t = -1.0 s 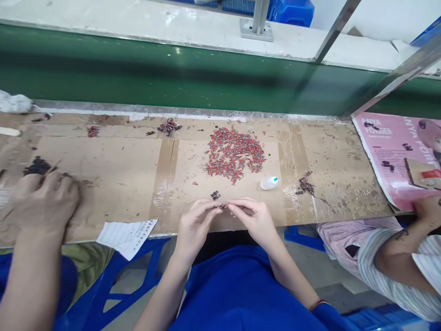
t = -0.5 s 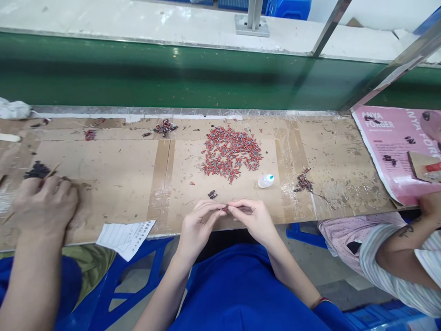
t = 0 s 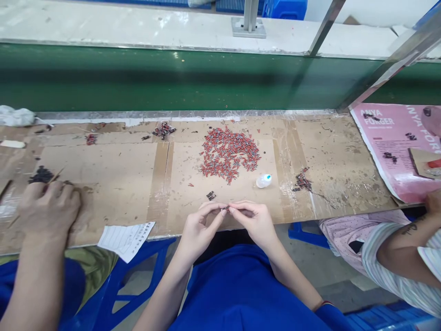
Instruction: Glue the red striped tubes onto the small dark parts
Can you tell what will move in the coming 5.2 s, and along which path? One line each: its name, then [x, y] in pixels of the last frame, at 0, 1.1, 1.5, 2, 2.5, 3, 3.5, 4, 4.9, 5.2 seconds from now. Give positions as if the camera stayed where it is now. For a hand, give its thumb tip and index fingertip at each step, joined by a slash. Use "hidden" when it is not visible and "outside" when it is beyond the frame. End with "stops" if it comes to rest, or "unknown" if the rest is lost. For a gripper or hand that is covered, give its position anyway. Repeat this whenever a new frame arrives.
small glue bottle with teal nozzle: [263, 181] [263, 181] [266, 181] [274, 188] [256, 192] [254, 194] [256, 193] [255, 193] [272, 181] [269, 185]
small dark part: [227, 208] [294, 184] hidden hidden hidden hidden hidden hidden hidden hidden
small dark part: [212, 197] hidden hidden [232, 199] [231, 198] [231, 198] [231, 199] [231, 198] [230, 198] [221, 199]
red striped tube: [229, 207] [296, 183] hidden hidden hidden hidden hidden hidden hidden hidden
left hand: [225, 211]/[227, 209] [211, 198]/[218, 196] [209, 199]/[226, 201] [229, 200]/[232, 202] [227, 200]/[229, 198] [226, 200]/[228, 200] [227, 200]/[228, 200] [227, 201]/[229, 200] [226, 201]/[229, 198] [216, 202]/[224, 199]
right hand: [227, 211]/[224, 207] [294, 186]/[298, 180] [259, 185]/[265, 178] [279, 185]/[270, 182] [252, 190]/[254, 194] [250, 192]/[251, 195] [252, 191]/[253, 195] [252, 192]/[252, 195] [264, 187]/[278, 185] [259, 187]/[281, 180]

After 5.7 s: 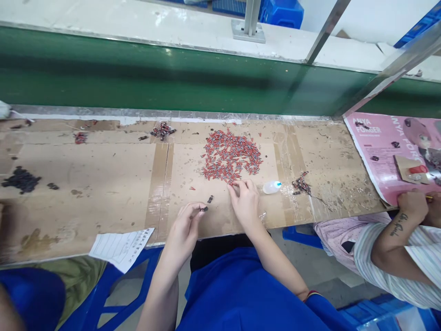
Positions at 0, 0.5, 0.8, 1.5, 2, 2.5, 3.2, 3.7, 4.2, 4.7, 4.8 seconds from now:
small glue bottle with teal nozzle: [271, 188] [271, 188] [271, 188] [271, 188] [271, 188] [271, 188] [271, 194] [263, 191] [255, 197] stops
small dark part: [204, 209] [217, 201] [221, 203] [228, 208] [235, 213] [268, 203] hidden hidden hidden hidden hidden
small dark part: [210, 199] [210, 199] [210, 199] [210, 199] [210, 199] [210, 199] [221, 199] [227, 199] stops
red striped tube: [230, 185] [222, 199] [225, 201] [230, 206] [237, 212] [270, 203] hidden hidden hidden hidden hidden
left hand: [201, 211]/[206, 209] [214, 205]/[221, 202] [220, 207]/[224, 204] [228, 210]/[231, 208] [235, 215]/[238, 213] [235, 210]/[237, 204] [226, 199]/[230, 200] [225, 201]/[226, 197] stops
right hand: [229, 185]/[230, 185] [226, 200]/[218, 201] [227, 203]/[221, 202] [234, 209]/[227, 206] [238, 216]/[237, 212] [272, 205]/[270, 203] [259, 199]/[266, 196] [255, 193]/[257, 189] [247, 197]/[249, 200] stops

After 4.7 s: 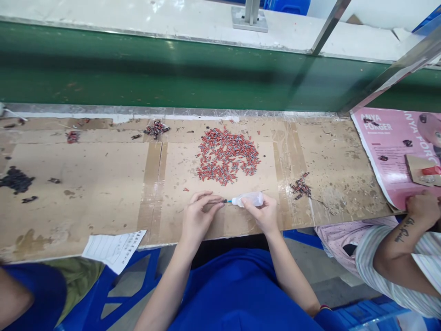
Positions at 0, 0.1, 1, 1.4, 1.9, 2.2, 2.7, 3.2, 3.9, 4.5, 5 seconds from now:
small glue bottle with teal nozzle: [249, 200] [249, 200] [249, 199] [251, 198] [266, 185] stops
small dark part: [224, 200] [225, 201] [225, 200] [224, 200] [219, 204] [193, 208] [171, 210] [181, 207] [202, 206] [209, 213] [216, 219]
red striped tube: [185, 189] [185, 189] [185, 189] [185, 189] [185, 189] [185, 189] [187, 191] [193, 194] [205, 203] [211, 210] [219, 217]
left hand: [221, 202]/[222, 199] [221, 202]/[222, 200] [222, 202]/[221, 199] [222, 202]/[221, 199] [217, 205]/[215, 196] [195, 211]/[193, 207] [174, 214]/[172, 208] [186, 211]/[185, 204] [205, 212]/[204, 205] [211, 217]/[206, 210] [217, 224]/[212, 219]
right hand: [242, 199]/[243, 202] [242, 199]/[244, 202] [242, 198]/[244, 201] [246, 197]/[247, 199] [256, 186]/[275, 185] [244, 199]/[252, 197] [189, 188]/[188, 190] [195, 192]/[191, 195] [207, 204]/[202, 205] [214, 213]/[209, 212] [221, 220]/[219, 211]

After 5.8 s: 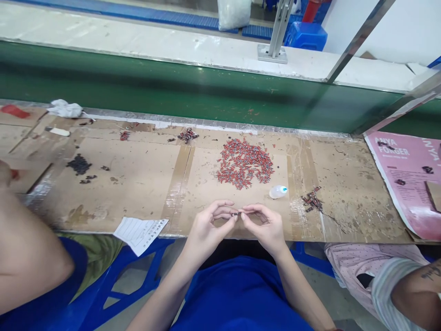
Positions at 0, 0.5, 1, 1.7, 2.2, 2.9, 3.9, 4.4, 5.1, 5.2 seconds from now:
small glue bottle with teal nozzle: [278, 192] [278, 192] [278, 192] [283, 200] [276, 205] [263, 206] [265, 205] [277, 204] [273, 196] [273, 196]
small dark part: [238, 213] [303, 201] hidden hidden hidden hidden hidden hidden hidden hidden
red striped tube: [240, 212] [304, 201] hidden hidden hidden hidden hidden hidden hidden hidden
left hand: [237, 217]/[232, 206] [137, 172]/[135, 167] [119, 163]/[119, 169] [232, 210]/[235, 206] [236, 207]/[239, 207] [236, 208]/[238, 208] [235, 208]/[236, 208] [235, 208]/[237, 209] [233, 188]/[235, 190] [230, 189]/[233, 191]
right hand: [241, 215]/[240, 212] [306, 203]/[305, 202] [277, 202]/[292, 187] [280, 204]/[278, 199] [274, 202]/[271, 206] [258, 203]/[259, 207] [259, 204]/[260, 207] [275, 201]/[272, 203] [264, 205]/[285, 199] [264, 216]/[277, 214]

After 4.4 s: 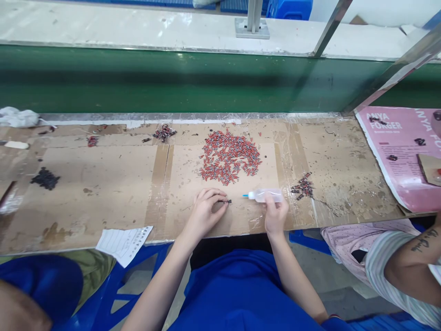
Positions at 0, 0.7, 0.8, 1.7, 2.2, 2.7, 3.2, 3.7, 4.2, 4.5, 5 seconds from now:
small glue bottle with teal nozzle: [266, 195] [261, 188] stops
small dark part: [229, 200] [228, 202] [228, 202] [228, 201] [231, 204] [234, 207] [233, 213] [239, 211] [241, 216] [239, 219] [294, 192]
red striped tube: hidden hidden hidden [243, 205] [236, 204] [237, 207] [236, 212] [241, 211] [243, 215] [241, 218] [296, 191]
left hand: [225, 203]/[227, 204] [221, 184]/[224, 185] [218, 185]/[222, 186] [223, 202]/[228, 201] [227, 205]/[232, 205] [232, 210]/[235, 208] [232, 215]/[235, 214] [235, 213]/[237, 210] [236, 217]/[238, 219] [236, 220]/[237, 220] [211, 200]/[210, 196]
right hand: [264, 192]/[262, 194] [254, 198]/[274, 188] [253, 209]/[267, 206] [242, 203]/[243, 205] [237, 203]/[237, 205] [238, 209]/[235, 209] [237, 215]/[239, 208] [242, 216]/[242, 211] [241, 219]/[245, 210] [239, 220]/[244, 214] [297, 194]/[298, 191]

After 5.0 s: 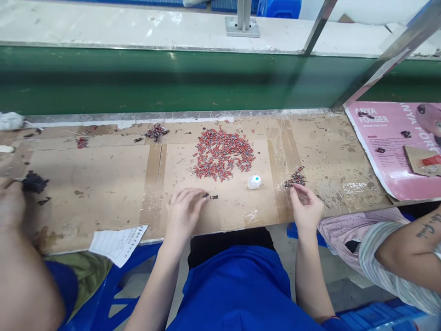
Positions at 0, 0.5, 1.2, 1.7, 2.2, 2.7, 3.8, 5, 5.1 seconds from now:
small glue bottle with teal nozzle: [254, 182] [252, 182] [249, 192] [245, 194] [245, 194] [247, 194] [258, 182] [255, 179] [255, 179]
small dark part: [206, 196] [221, 198] [223, 198] [223, 198] [223, 198] [223, 198] [223, 198] [199, 197] [200, 198]
left hand: [206, 197]/[205, 194] [218, 197]/[221, 199] [217, 199]/[218, 194] [217, 200]/[219, 196] [218, 199]/[219, 197] [218, 200]/[219, 197] [218, 200]/[223, 198] [199, 201]/[204, 199] [200, 202]/[205, 198]
right hand: [291, 188]/[291, 185] [247, 188]/[250, 177] [244, 191]/[248, 193] [240, 194]/[243, 197] [239, 194]/[242, 196] [242, 194]/[244, 196] [251, 187]/[264, 184] [223, 187]/[217, 188] [220, 192]/[212, 194]

